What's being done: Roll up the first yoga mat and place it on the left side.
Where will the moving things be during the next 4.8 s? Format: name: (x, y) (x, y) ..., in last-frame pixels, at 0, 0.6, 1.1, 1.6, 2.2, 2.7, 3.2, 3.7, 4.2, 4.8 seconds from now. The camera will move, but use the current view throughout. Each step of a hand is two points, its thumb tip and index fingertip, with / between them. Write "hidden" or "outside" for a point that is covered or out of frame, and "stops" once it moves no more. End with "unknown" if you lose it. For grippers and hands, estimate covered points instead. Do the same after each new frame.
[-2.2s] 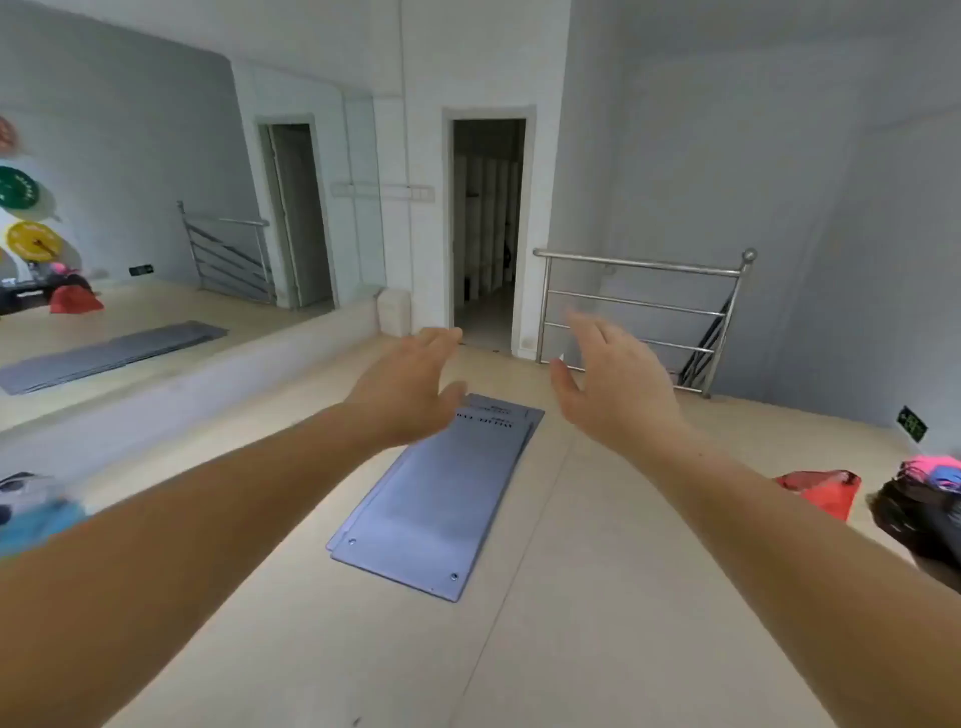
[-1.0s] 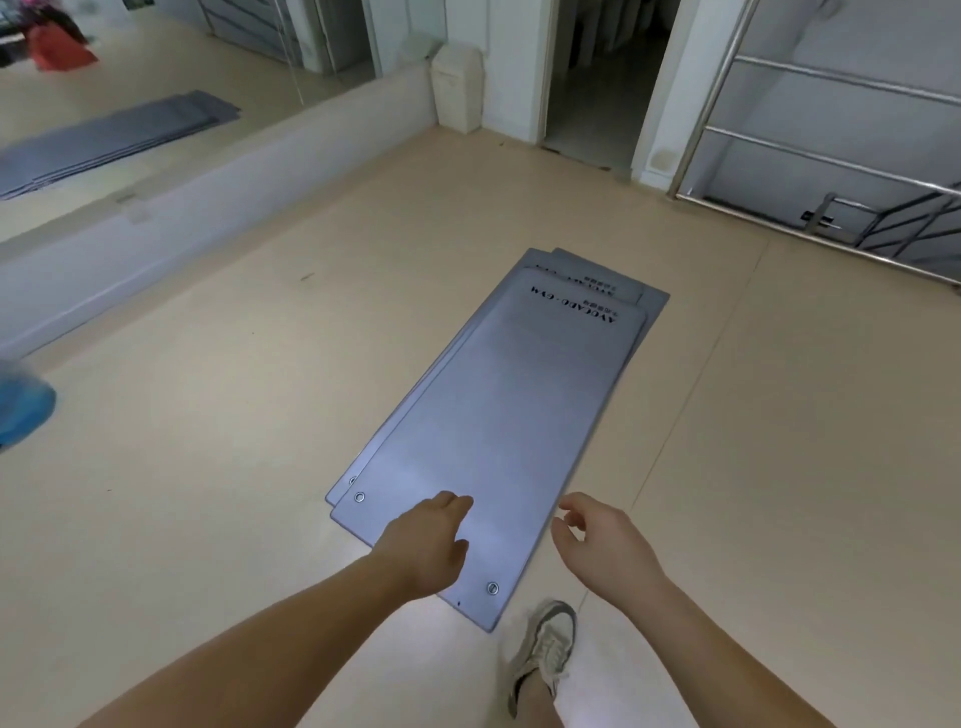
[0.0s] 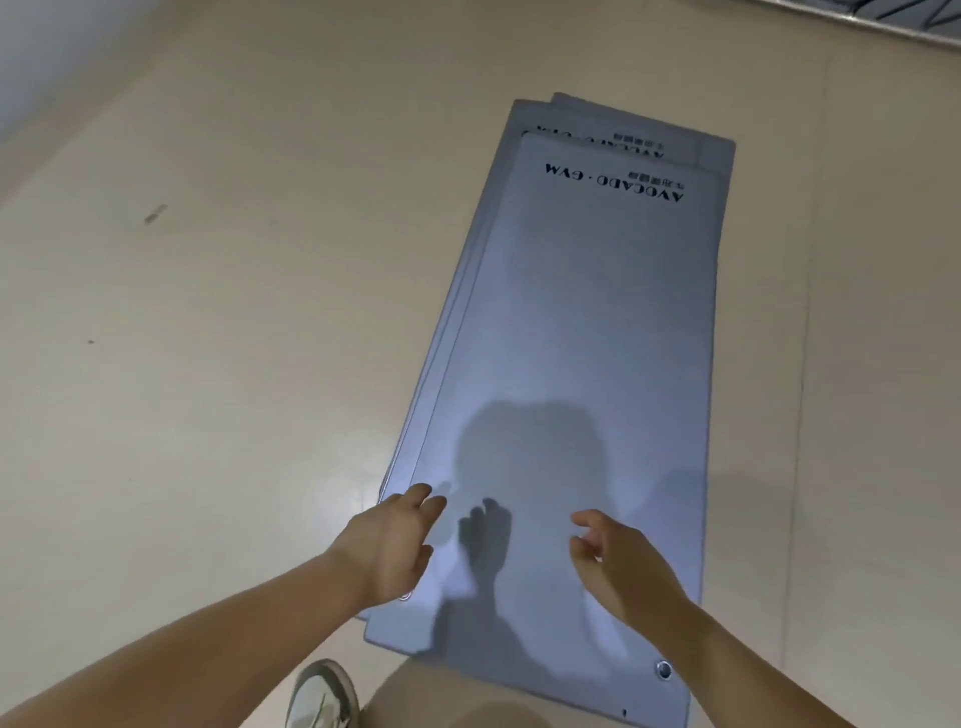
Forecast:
grey-blue yoga mat with black underside: (571, 390) (571, 390) (571, 390) (574, 403) (577, 396) (564, 425) (560, 433) (561, 432) (555, 444) (543, 488)
left hand: (418, 543)/(432, 506) (441, 643)/(481, 593) (431, 642)/(480, 581) (477, 561)/(470, 547) (492, 529)/(498, 523) (497, 531)/(508, 505) (491, 575)/(545, 498) (492, 568)/(533, 503) (487, 576)/(528, 513) (488, 573)/(511, 508)
right hand: (574, 539)/(575, 518) (527, 634)/(526, 602) (526, 633)/(527, 587) (512, 639)/(513, 596) (584, 558)/(594, 576) (571, 545)/(601, 573) (540, 572)/(569, 522) (556, 591)/(567, 500) (564, 594)/(566, 518) (573, 608)/(562, 548)

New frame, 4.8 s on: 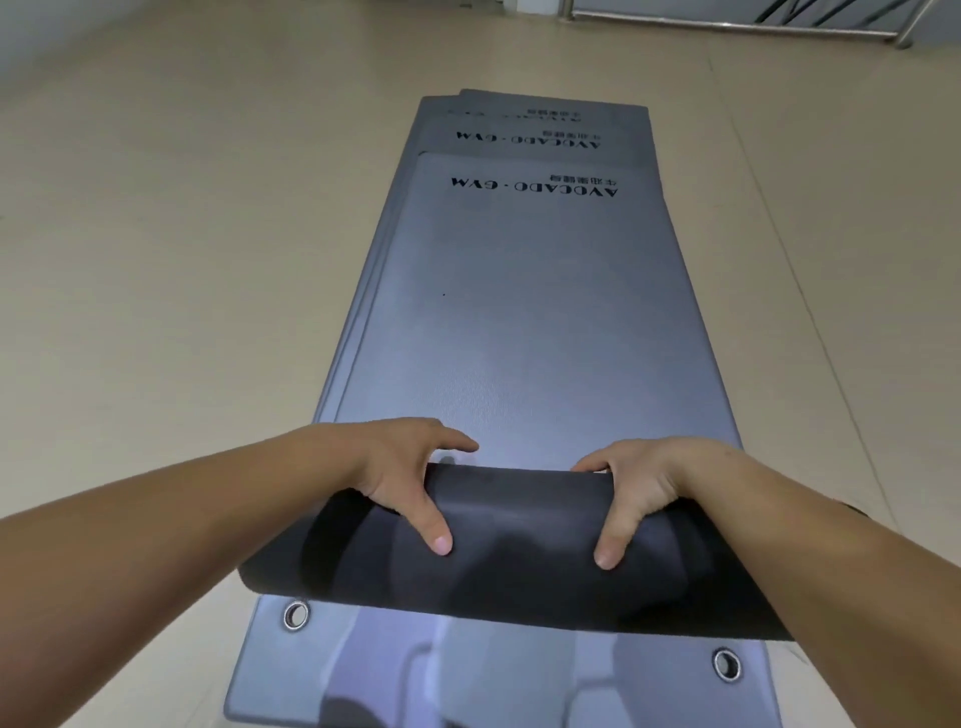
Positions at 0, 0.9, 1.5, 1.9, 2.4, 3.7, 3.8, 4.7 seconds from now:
grey-blue yoga mat with black underside: (529, 473) (525, 461) (517, 468) (510, 454) (526, 436) (520, 435) (522, 444) (509, 444)
left hand: (451, 546)/(476, 447) (456, 556)/(473, 462) (445, 525)/(462, 429) (448, 557)/(456, 421) (447, 495)/(452, 425) (440, 493)/(469, 404) (435, 505)/(469, 429) (430, 525)/(435, 401)
right hand: (611, 572)/(569, 497) (568, 564)/(546, 460) (535, 565)/(522, 463) (529, 463)/(527, 394) (547, 513)/(537, 406) (538, 503)/(518, 378) (552, 520)/(515, 401) (489, 430)/(488, 394)

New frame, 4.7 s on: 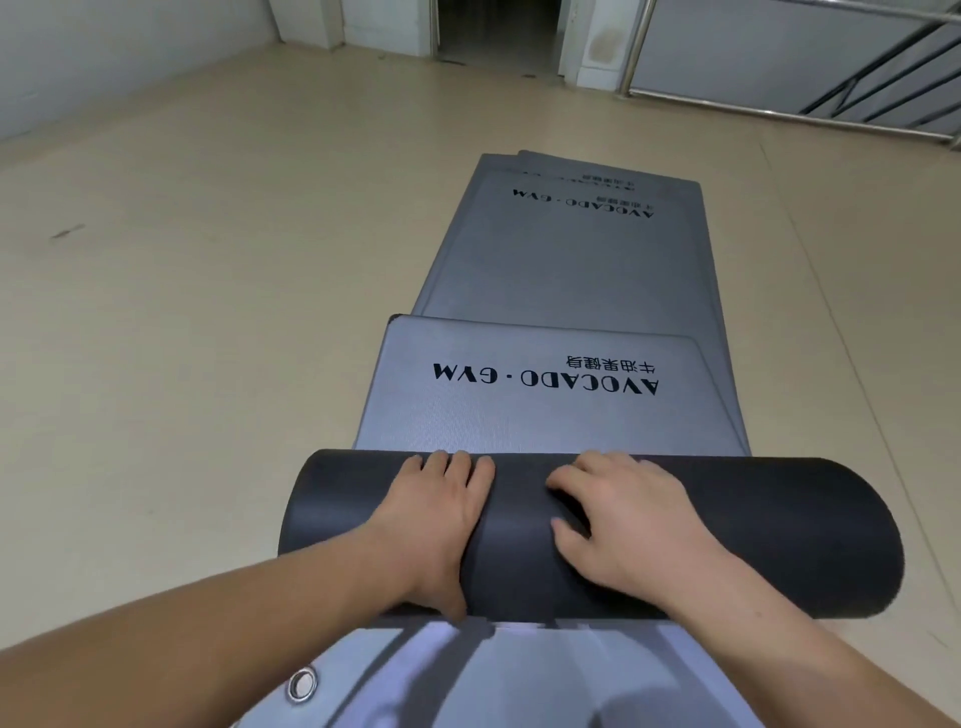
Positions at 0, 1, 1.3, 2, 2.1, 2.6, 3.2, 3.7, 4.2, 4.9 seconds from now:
grey-blue yoga mat with black underside: (548, 518) (550, 524) (548, 484) (515, 379) (514, 377) (555, 376) (524, 376) (448, 320) (418, 316) (147, 303)
left hand: (466, 610)/(483, 468) (460, 624)/(453, 478) (444, 562)/(448, 459) (428, 473)/(437, 344) (424, 469)/(435, 345) (428, 430)/(441, 353) (402, 373)/(428, 347) (366, 364)/(389, 335) (351, 373)/(359, 372) (88, 399)/(107, 392)
right hand: (545, 514)/(544, 471) (566, 565)/(538, 432) (547, 536)/(542, 449) (503, 418)/(509, 372) (495, 412)/(513, 357) (526, 377)/(602, 370) (457, 359)/(561, 426) (375, 365)/(496, 355) (357, 366)/(452, 329) (99, 389)/(153, 315)

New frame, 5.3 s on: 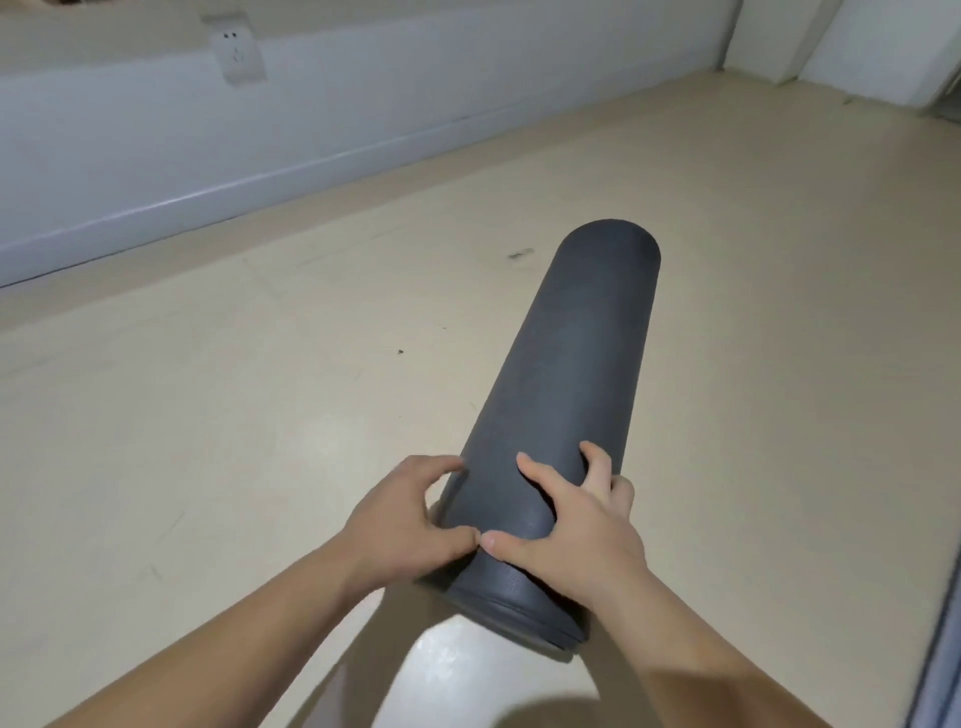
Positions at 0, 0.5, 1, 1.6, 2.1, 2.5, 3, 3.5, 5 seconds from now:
grey-blue yoga mat with black underside: (559, 413) (565, 397) (560, 376) (554, 373) (549, 365) (546, 369) (540, 364) (531, 348) (680, 336)
left hand: (476, 528)/(462, 461) (511, 583)/(454, 447) (480, 525)/(430, 428) (503, 523)/(459, 408) (463, 494)/(425, 391) (474, 493)/(435, 388) (489, 528)/(454, 410) (438, 490)/(408, 379) outside
right hand: (482, 537)/(514, 450) (511, 498)/(550, 437) (481, 468)/(496, 411) (495, 453)/(509, 397) (450, 459)/(459, 404) (467, 457)/(480, 398) (496, 468)/(489, 419) (436, 458)/(443, 405) outside

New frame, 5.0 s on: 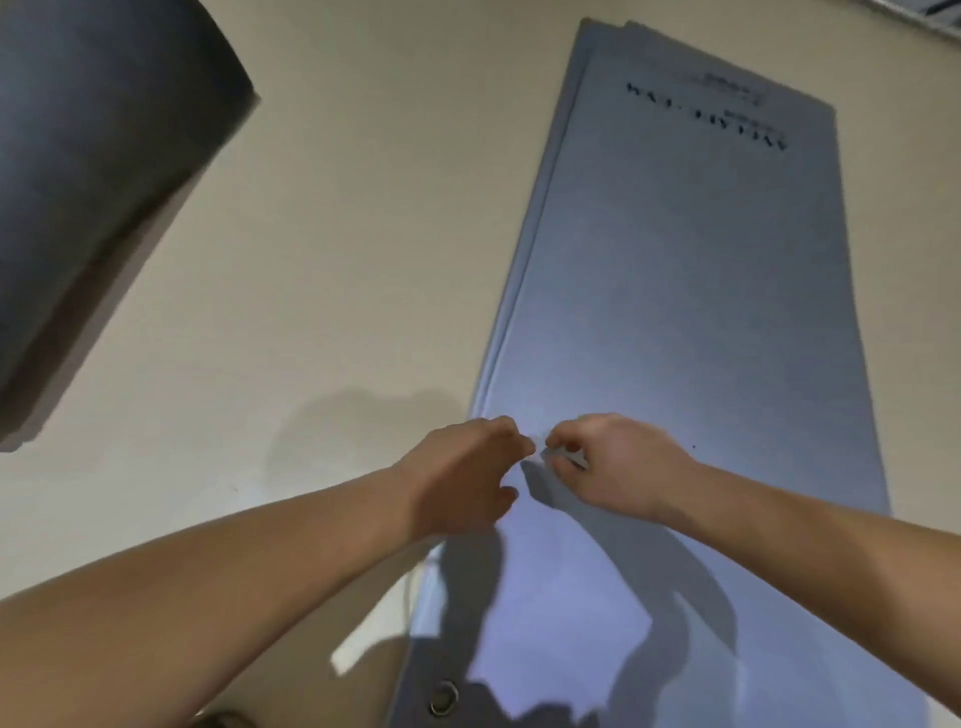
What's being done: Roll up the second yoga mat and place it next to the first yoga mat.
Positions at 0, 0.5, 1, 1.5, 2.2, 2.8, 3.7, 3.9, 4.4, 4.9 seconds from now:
grey-blue yoga mat with black underside: (691, 360) (691, 360) (691, 360) (777, 389) (741, 342) (729, 366) (691, 441) (697, 443) (698, 436) (704, 463)
left hand: (515, 479)/(532, 449) outside/(596, 718) outside/(566, 686) (648, 517)/(627, 510) (648, 526)/(729, 407) (617, 500)/(707, 419) (627, 480)/(647, 400) (630, 565)/(669, 442) (645, 508)/(676, 417) (638, 509)/(655, 469)
right hand: (546, 453)/(546, 447) outside/(658, 677) (664, 682)/(643, 608) (758, 663)/(784, 658) (739, 478)/(772, 432) (770, 556)/(771, 411) (781, 549)/(744, 464) (755, 482)/(759, 416) (756, 555)/(743, 434) (795, 556)/(759, 476)

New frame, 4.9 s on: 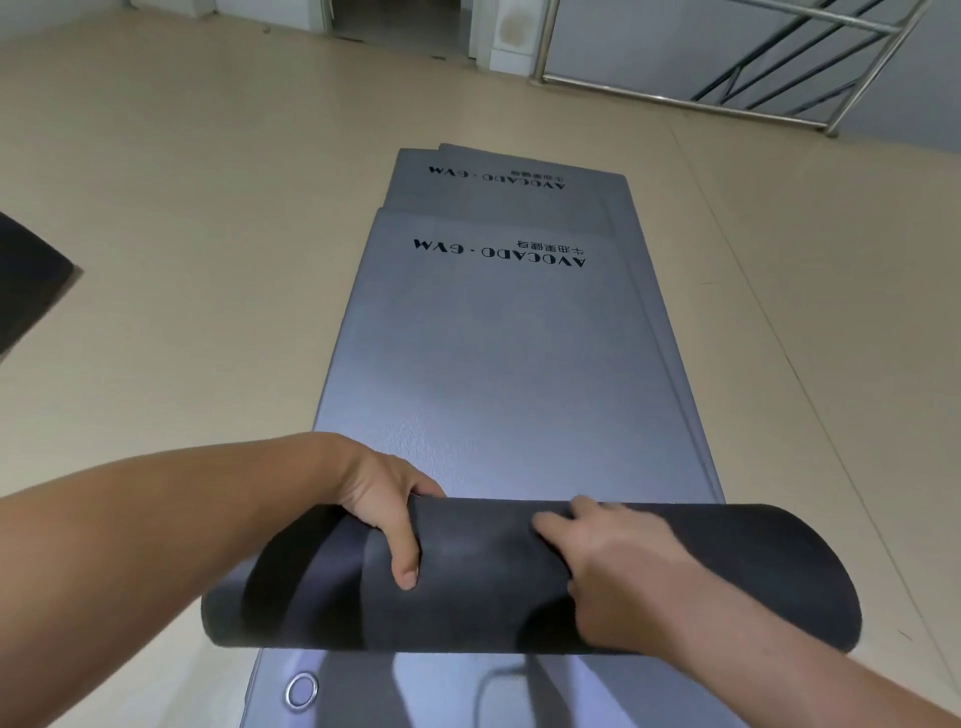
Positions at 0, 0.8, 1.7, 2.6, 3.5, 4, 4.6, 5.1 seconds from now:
grey-blue yoga mat with black underside: (503, 518) (504, 474) (496, 522) (503, 462) (511, 509) (505, 467) (505, 469) (495, 514)
left hand: (401, 591)/(446, 539) (411, 575)/(447, 453) (420, 566)/(451, 479) (435, 546)/(435, 429) (440, 546)/(438, 470) (420, 579)/(425, 421) (420, 548)/(426, 454) (401, 532)/(414, 429)
right hand: (565, 595)/(533, 519) (523, 491)/(515, 437) (522, 614)/(507, 493) (497, 474)/(503, 404) (548, 615)/(522, 437) (519, 501)/(491, 368) (499, 540)/(479, 413) (512, 531)/(479, 451)

